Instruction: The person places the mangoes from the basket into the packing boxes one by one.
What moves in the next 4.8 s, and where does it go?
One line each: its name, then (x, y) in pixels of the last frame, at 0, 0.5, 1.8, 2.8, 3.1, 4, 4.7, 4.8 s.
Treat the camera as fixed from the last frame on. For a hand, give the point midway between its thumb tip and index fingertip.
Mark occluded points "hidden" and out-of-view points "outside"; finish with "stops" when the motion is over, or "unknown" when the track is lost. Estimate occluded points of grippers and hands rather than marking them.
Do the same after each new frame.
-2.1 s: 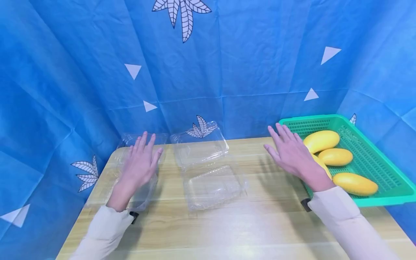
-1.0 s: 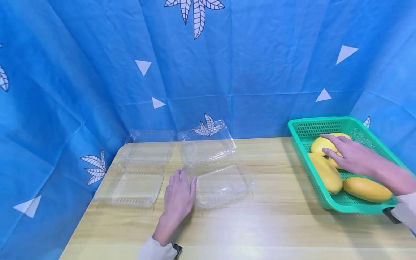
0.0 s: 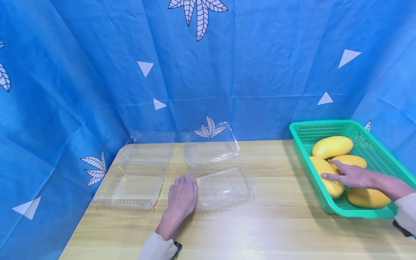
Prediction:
large yellow mango: (327, 177) (329, 177) (308, 158) (276, 163) (257, 167) (230, 184) (229, 191) (230, 191)
clear plastic clamshell box: (216, 170) (226, 170) (230, 168) stops
left hand: (190, 185) (195, 181) (200, 177) stops
right hand: (325, 168) (325, 170) (309, 152) (273, 154) (257, 163) (233, 184) (229, 191) (230, 190)

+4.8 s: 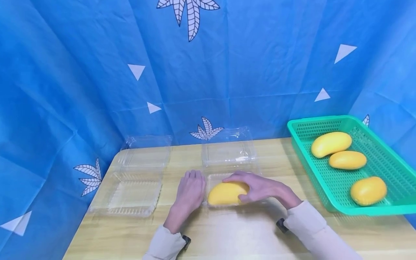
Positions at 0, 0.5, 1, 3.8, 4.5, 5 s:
small orange-yellow mango: (369, 191) (369, 191) (369, 191) hidden (344, 170) (313, 170)
right hand: (229, 193) (229, 190) (238, 176) unknown

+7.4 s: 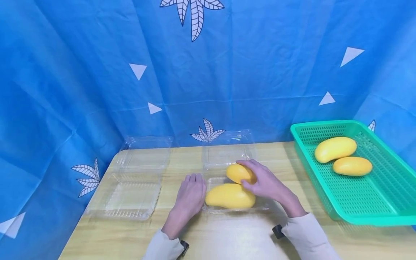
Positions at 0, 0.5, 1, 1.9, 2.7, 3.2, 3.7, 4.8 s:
clear plastic clamshell box: (233, 173) (233, 173) (233, 173) (233, 173) (233, 173) (233, 173) (233, 171) (235, 182)
left hand: (200, 186) (199, 185) (199, 186) (200, 185) (200, 185) (200, 185) (200, 185) (202, 174)
right hand: (237, 173) (236, 175) (237, 178) (259, 155) (254, 157) (252, 157) (253, 156) (252, 161)

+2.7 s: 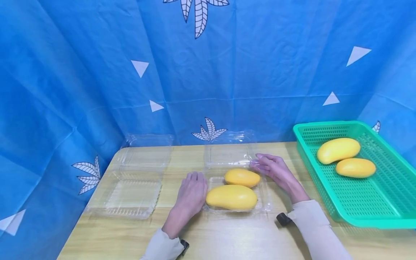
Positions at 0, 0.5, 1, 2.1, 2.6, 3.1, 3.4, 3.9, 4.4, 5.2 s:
clear plastic clamshell box: (235, 173) (235, 173) (235, 171) (237, 182) (235, 185) stops
left hand: (202, 185) (202, 185) (202, 185) (203, 174) (199, 187) (198, 196) (198, 201) (198, 206) stops
right hand: (256, 156) (254, 157) (255, 156) (254, 161) (253, 161) (254, 162) (256, 164) (260, 159) (253, 163) (212, 224)

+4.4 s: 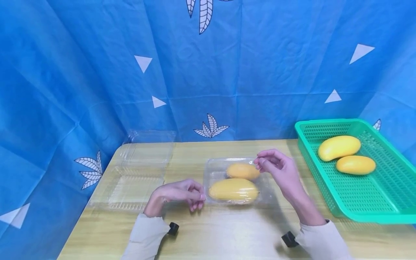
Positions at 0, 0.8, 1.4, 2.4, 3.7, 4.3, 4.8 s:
clear plastic clamshell box: (238, 182) (238, 182) (238, 182) (236, 176) stops
left hand: (200, 203) (201, 202) (200, 203) (203, 196) (203, 195) stops
right hand: (256, 160) (214, 219) (206, 205) (205, 196) (225, 200) (252, 199) (266, 188)

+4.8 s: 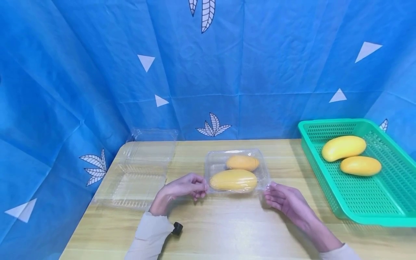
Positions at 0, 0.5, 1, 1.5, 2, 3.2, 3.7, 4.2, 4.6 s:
left hand: (204, 191) (203, 194) (209, 212) (239, 209) (256, 197) (262, 191) (262, 190) (262, 197) (236, 193)

